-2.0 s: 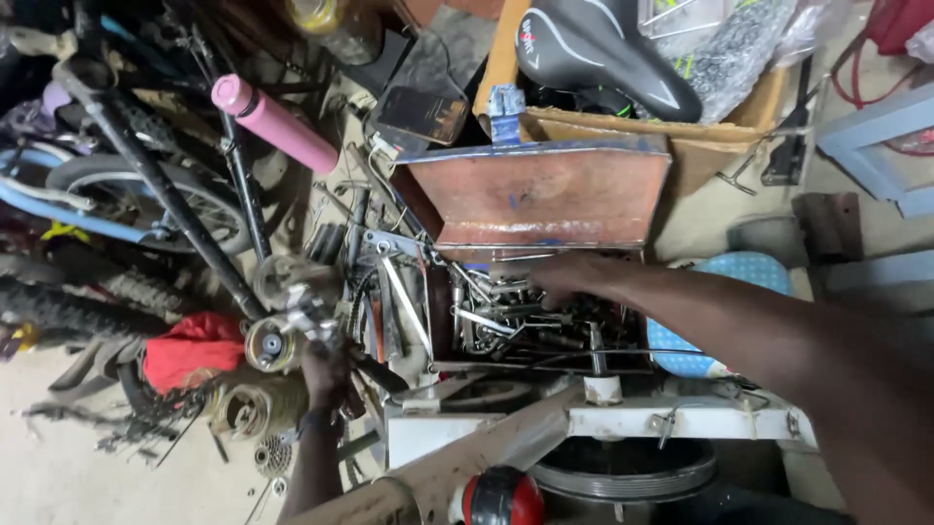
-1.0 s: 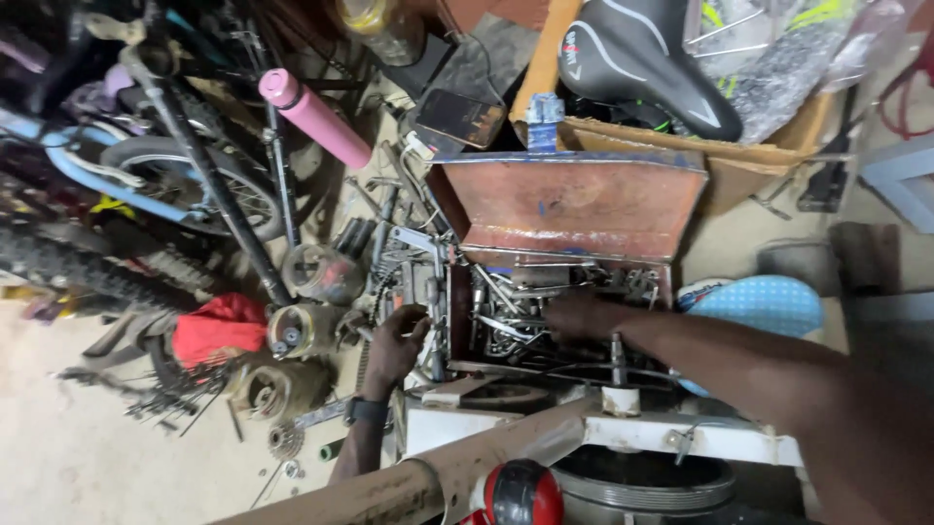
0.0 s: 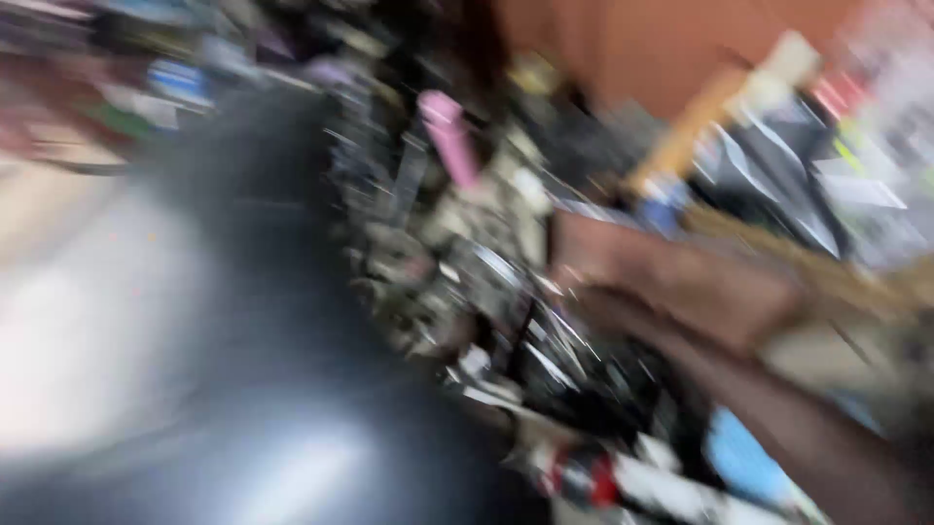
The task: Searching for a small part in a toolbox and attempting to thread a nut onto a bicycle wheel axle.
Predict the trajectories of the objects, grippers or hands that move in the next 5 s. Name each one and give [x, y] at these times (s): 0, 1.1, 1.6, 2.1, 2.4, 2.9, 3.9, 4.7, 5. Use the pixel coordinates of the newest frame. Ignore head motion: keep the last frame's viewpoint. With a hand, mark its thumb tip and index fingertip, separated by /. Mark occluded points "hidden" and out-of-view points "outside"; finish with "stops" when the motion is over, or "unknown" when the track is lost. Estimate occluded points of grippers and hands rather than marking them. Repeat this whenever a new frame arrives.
grey metal cylinder: hidden [597, 275] [598, 277] [601, 278] [600, 280] [520, 251] stops
large steel wrench: hidden hidden hidden hidden hidden hidden hidden [605, 279] [549, 237]
left hand: [341, 244]/[329, 229] [522, 314]/[525, 304] [524, 310]/[527, 303] [528, 311]/[529, 306] [529, 314]/[530, 306] [475, 235]/[492, 244] [470, 280]/[461, 269] [496, 283]/[490, 276] [505, 279]/[506, 283]
right hand: [521, 256]/[527, 244] [626, 296]/[608, 282] [614, 303]/[604, 271] [621, 312]/[603, 275] [617, 312]/[587, 294] [514, 275]/[497, 268] [650, 309]/[652, 315] [620, 291]/[634, 299] [567, 251]/[573, 258]

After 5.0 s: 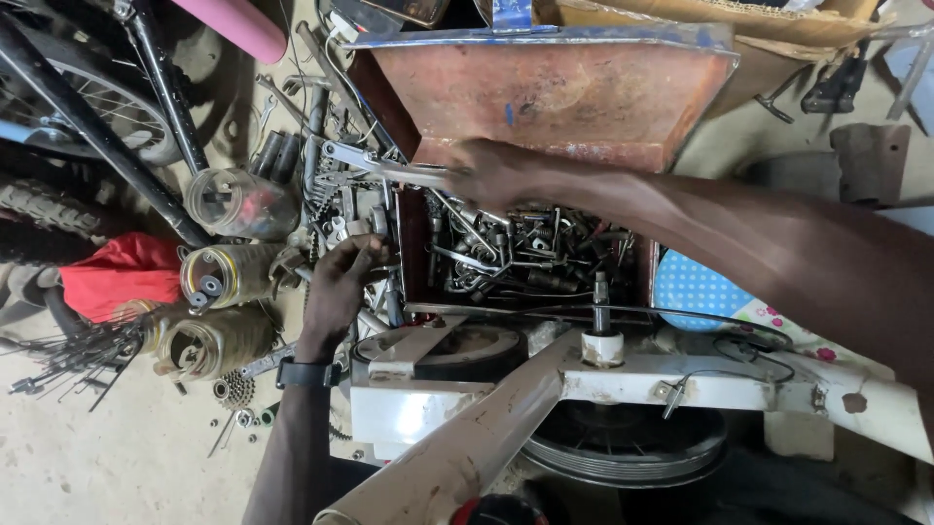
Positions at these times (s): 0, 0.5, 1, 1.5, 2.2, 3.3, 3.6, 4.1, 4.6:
large steel wrench: [420, 175] [271, 254] [335, 243] [327, 218] [327, 218] [327, 218] [327, 218] hidden hidden
bunch of spanners and socket wrenches: hidden hidden hidden hidden [537, 261] [518, 228] [510, 223] [360, 184] [320, 221]
left hand: [378, 241]/[384, 243] [300, 238]/[321, 248] [330, 241]/[325, 234] [350, 241]/[352, 238] [350, 245]/[351, 241] [358, 252]/[357, 244] [363, 253]/[362, 244] [395, 241]/[404, 235] [363, 255]/[366, 255]
right hand: [449, 187]/[461, 194] [466, 218]/[429, 184] [529, 283]/[518, 247] [522, 267]/[540, 265] [540, 280]/[525, 255] [531, 255]/[552, 251] [526, 250]/[527, 231] [348, 203]/[361, 203] [312, 252]/[333, 232]

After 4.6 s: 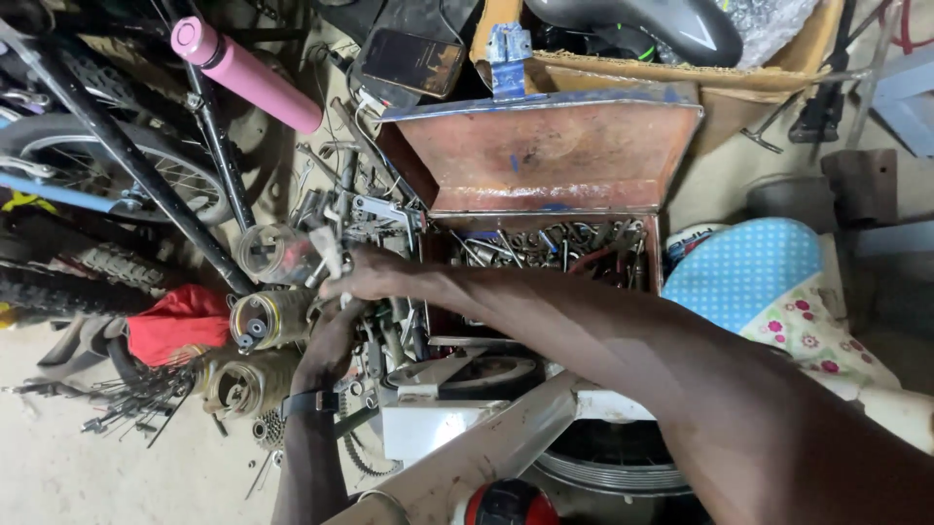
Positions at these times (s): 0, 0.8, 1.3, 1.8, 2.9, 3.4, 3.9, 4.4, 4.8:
red-handled pliers: [591, 260] [486, 247] [400, 236] [348, 249] [359, 263] stops
bunch of spanners and socket wrenches: [336, 265] [365, 279] [365, 279] hidden hidden hidden hidden hidden hidden
left hand: [374, 294]/[378, 294] [445, 283]/[444, 271] [437, 275]/[439, 262] [375, 252]/[383, 278] [377, 272]/[384, 284] stops
right hand: [330, 294]/[349, 276] [579, 244]/[568, 247] [421, 237]/[436, 229] [562, 231]/[514, 219] [530, 322]/[509, 327] [583, 240]/[568, 240] [585, 252]/[598, 258] [561, 271]/[565, 266] [542, 217]/[541, 213]

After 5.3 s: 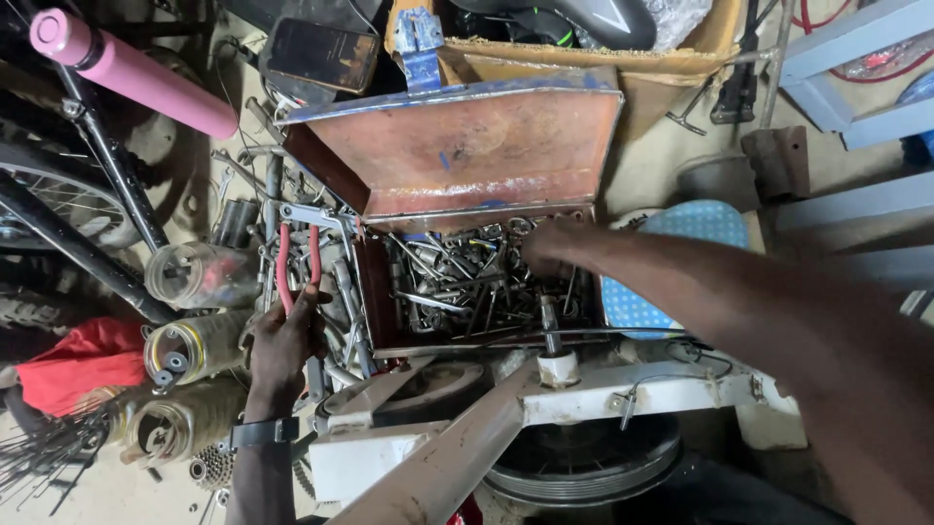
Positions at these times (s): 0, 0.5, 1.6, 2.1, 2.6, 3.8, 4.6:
red-handled pliers: [298, 274] [301, 278] [295, 271] [301, 272] [303, 284] [301, 278] [344, 280]
flat dark spanner: hidden hidden hidden hidden hidden [423, 224] [379, 233]
left hand: [309, 289]/[319, 304] [317, 291]/[325, 308] [298, 290]/[321, 312] [305, 289]/[327, 310] [316, 296]/[329, 318] [320, 297]/[330, 320] [385, 304]/[378, 296]
right hand: [552, 264]/[558, 266] [490, 232]/[446, 228] [489, 271]/[497, 276] [447, 236]/[457, 242] [483, 273]/[485, 273] [407, 203]/[408, 212] [370, 186]/[365, 199]

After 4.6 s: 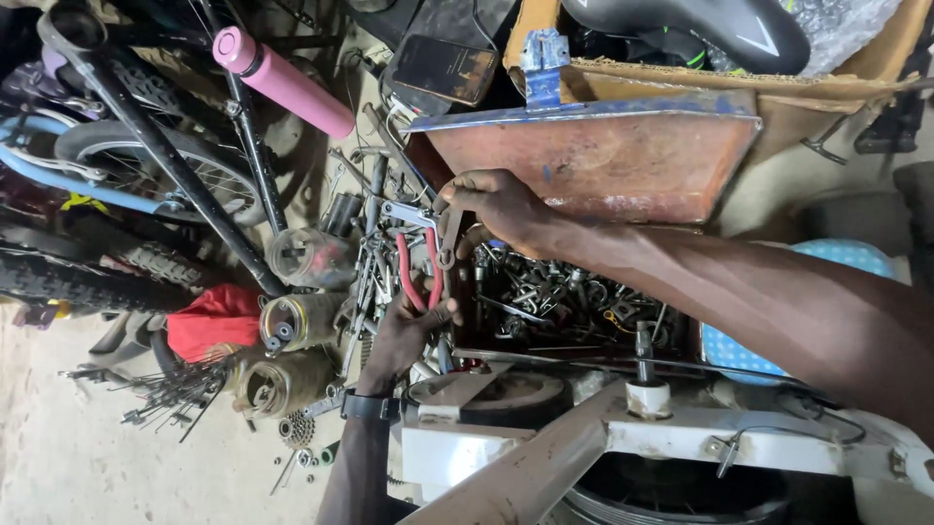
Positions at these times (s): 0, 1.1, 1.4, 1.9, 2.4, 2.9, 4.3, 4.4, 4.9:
red-handled pliers: [420, 280] [401, 274] stops
left hand: [451, 304]/[444, 296] [386, 292]/[384, 281] [408, 317]/[415, 305] [407, 323]/[412, 315] [402, 330]/[408, 320] [402, 329]/[407, 322] [390, 332]/[398, 327] [391, 332]/[398, 327] [405, 326]/[410, 320]
right hand: [445, 192]/[438, 204] [524, 261]/[513, 262] [532, 287]/[506, 279] [510, 315]/[494, 311] [516, 287]/[510, 284] [513, 267]/[504, 263] [518, 305]/[511, 297] [528, 298]/[519, 296] [491, 287]/[493, 276]

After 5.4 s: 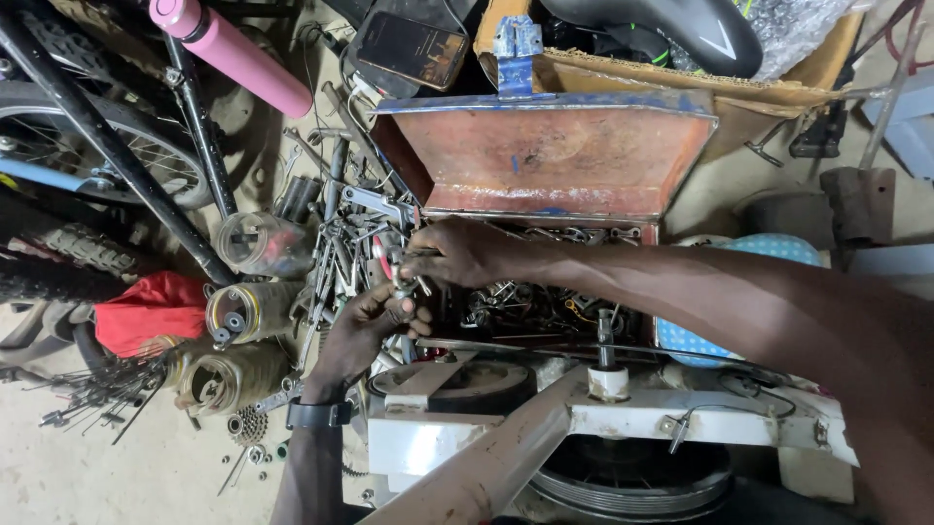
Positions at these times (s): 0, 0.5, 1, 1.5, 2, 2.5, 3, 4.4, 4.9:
small socket wrench: [403, 289] [346, 283] hidden hidden hidden hidden hidden hidden hidden
thin silver wrench: [420, 280] [442, 208] [400, 262] [334, 277] hidden hidden hidden hidden hidden
left hand: [410, 302]/[418, 300] [366, 301]/[351, 300] [401, 284]/[406, 290] [344, 279]/[324, 278] [347, 294]/[346, 286] [345, 301]/[343, 294] [366, 295]/[366, 289] [372, 296]/[363, 281] [363, 288]/[357, 273]
right hand: [408, 267]/[422, 272] [461, 220]/[467, 229] [379, 219]/[407, 242] [361, 225]/[364, 228] [496, 265]/[490, 263] [502, 268]/[484, 257] [484, 247]/[510, 258] [575, 294]/[569, 280] [533, 261]/[538, 270]

